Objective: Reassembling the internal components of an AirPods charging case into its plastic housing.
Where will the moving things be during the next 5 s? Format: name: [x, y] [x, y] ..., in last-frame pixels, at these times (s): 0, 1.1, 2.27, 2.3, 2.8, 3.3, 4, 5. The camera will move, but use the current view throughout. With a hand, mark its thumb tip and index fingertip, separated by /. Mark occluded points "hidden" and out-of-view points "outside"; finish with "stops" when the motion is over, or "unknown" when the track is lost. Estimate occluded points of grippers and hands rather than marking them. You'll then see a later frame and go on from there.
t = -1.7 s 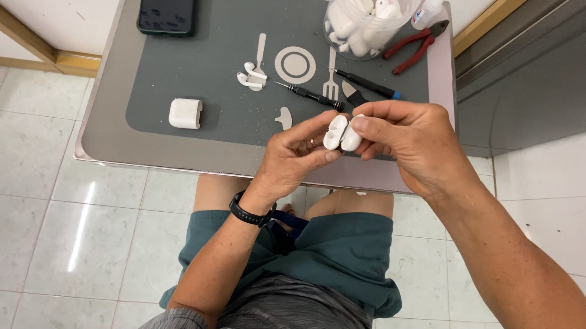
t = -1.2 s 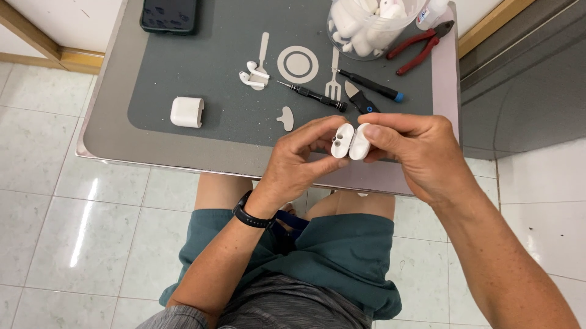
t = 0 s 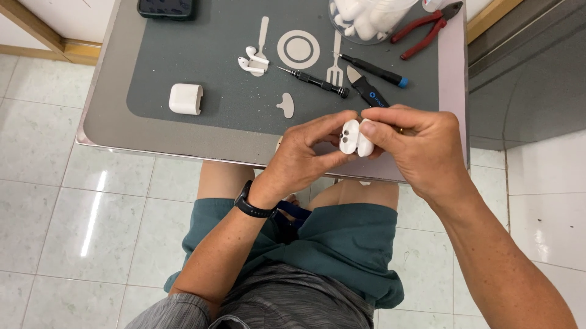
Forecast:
white AirPods case inner assembly with lid: [357, 137] [331, 118] [329, 112] [328, 111] [329, 110] [329, 114] [325, 120] [322, 123]
left hand: [355, 154]/[357, 114] [335, 138]/[336, 88] [318, 111]/[317, 91] [318, 111]/[317, 92] [320, 113]/[313, 92] [321, 114]/[316, 95] [319, 114]/[323, 93] [319, 122]/[319, 97]
right hand: [360, 126]/[361, 113] [372, 124]/[374, 109] [333, 119]/[335, 107] [333, 119]/[336, 108] [334, 120]/[336, 109] [336, 121]/[337, 108] [339, 117]/[340, 104] [336, 123]/[337, 109]

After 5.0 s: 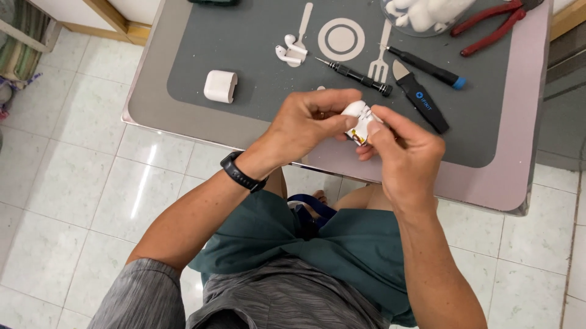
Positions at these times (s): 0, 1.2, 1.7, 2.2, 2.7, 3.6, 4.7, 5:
white AirPods case inner assembly with lid: [360, 122] [359, 118] [359, 116] [361, 118] [362, 118] [384, 119] [382, 117] [373, 113]
left hand: [356, 122]/[360, 94] [350, 127]/[354, 101] [352, 124]/[356, 103] [352, 121]/[357, 101] [353, 120]/[362, 94] [368, 120]/[378, 100] [368, 111]/[374, 93] [357, 121]/[364, 97]
right hand: [375, 124]/[378, 109] [368, 123]/[371, 110] [370, 122]/[373, 111] [372, 124]/[373, 112] [375, 119]/[373, 105] [387, 122]/[392, 101] [386, 119]/[389, 99] [373, 125]/[382, 106]

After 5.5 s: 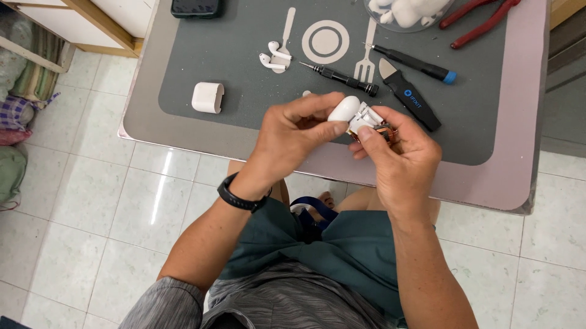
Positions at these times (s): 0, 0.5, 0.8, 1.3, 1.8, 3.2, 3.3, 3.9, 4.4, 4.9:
white AirPods case inner assembly with lid: [358, 117] [362, 119] [362, 121] [367, 126] [362, 128] [360, 132] [362, 133] [364, 132] [368, 129] [362, 134]
left hand: [343, 128]/[343, 98] [346, 129]/[349, 89] [343, 125]/[354, 95] [354, 112]/[365, 105] [356, 114]/[364, 102] [353, 105]/[361, 121] [355, 104]/[364, 120] [354, 141]/[362, 108] [353, 129]/[364, 108] [351, 151]/[360, 106]
right hand: [362, 128]/[370, 109] [368, 127]/[376, 106] [369, 123]/[375, 105] [384, 119]/[375, 112] [374, 122]/[371, 113] [376, 123]/[372, 114] [378, 124]/[374, 113] [386, 123]/[375, 117] [391, 118]/[375, 117] [379, 129]/[374, 118]

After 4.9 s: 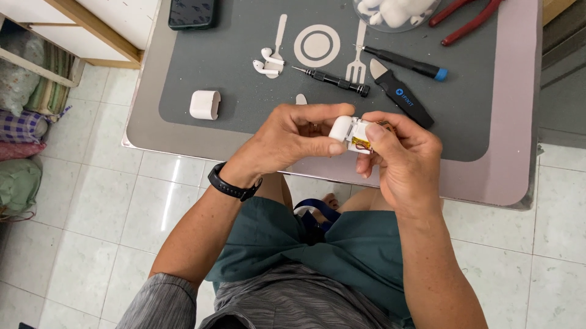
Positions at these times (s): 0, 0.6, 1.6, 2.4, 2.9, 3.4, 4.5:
white AirPods case inner assembly with lid: [353, 133] [348, 139] [345, 131] [346, 120] [345, 119] stops
left hand: [343, 151]/[351, 107] [342, 159]/[351, 110] [337, 145]/[349, 113] [337, 133]/[340, 107] [341, 135]/[336, 121] [338, 137]/[332, 123] [333, 125]/[337, 86]
right hand: [370, 128]/[366, 118] [359, 148]/[364, 124] [350, 140]/[360, 110] [348, 129]/[360, 106] [350, 131]/[361, 109] [343, 129]/[354, 114] [353, 126]/[358, 111]

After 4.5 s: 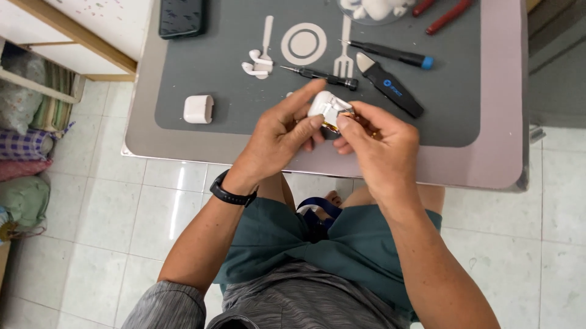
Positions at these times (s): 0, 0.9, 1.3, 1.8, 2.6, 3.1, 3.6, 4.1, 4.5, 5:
white AirPods case inner assembly with lid: [329, 111] [331, 122] [331, 123] [324, 123] [290, 102] stops
black and silver precision screwdriver: [322, 77] [322, 77] [322, 77] [322, 77] [322, 77] [354, 83] [337, 103] [325, 118] stops
left hand: [321, 119]/[323, 80] [308, 123]/[325, 93] [308, 126]/[323, 96] [312, 127]/[321, 93] [289, 110]/[285, 79] [289, 110]/[285, 76] [290, 108]/[284, 73] [289, 105]/[288, 76] stops
right hand: [340, 118]/[346, 104] [337, 127]/[339, 114] [335, 127]/[340, 111] [325, 130]/[333, 122] [333, 89]/[331, 65] [357, 94]/[353, 87] [334, 110]/[330, 92] [320, 118]/[313, 98] [318, 119]/[308, 102] [318, 121]/[310, 104]

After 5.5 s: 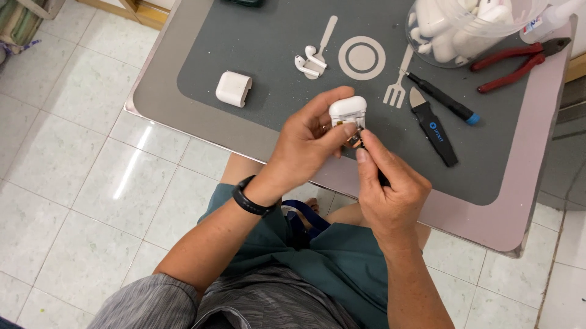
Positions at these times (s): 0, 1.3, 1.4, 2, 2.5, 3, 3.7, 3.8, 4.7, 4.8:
white AirPods case inner assembly with lid: [349, 116] [354, 122] [354, 122] [354, 121] [354, 120] [354, 118] [353, 112] [355, 114] [371, 135] [374, 138]
black and silver precision screwdriver: [365, 149] [362, 153] [361, 153] [363, 154] [363, 152] [364, 153] [390, 109] [388, 116] stops
left hand: [352, 128]/[350, 90] [345, 138]/[355, 98] [346, 137]/[355, 99] [348, 134]/[355, 100] [349, 133]/[353, 98] [351, 131]/[351, 95] [344, 126]/[347, 89] [347, 128]/[350, 90] [358, 136]/[365, 115] [358, 125]/[374, 112]
right hand: [364, 152]/[365, 135] [359, 151]/[356, 133] [361, 151]/[357, 136] [360, 151]/[358, 135] [363, 151]/[361, 135] [363, 150]/[361, 134] [401, 111]/[408, 98] [402, 135]/[409, 116] [371, 149]/[375, 137] [368, 152]/[375, 138]

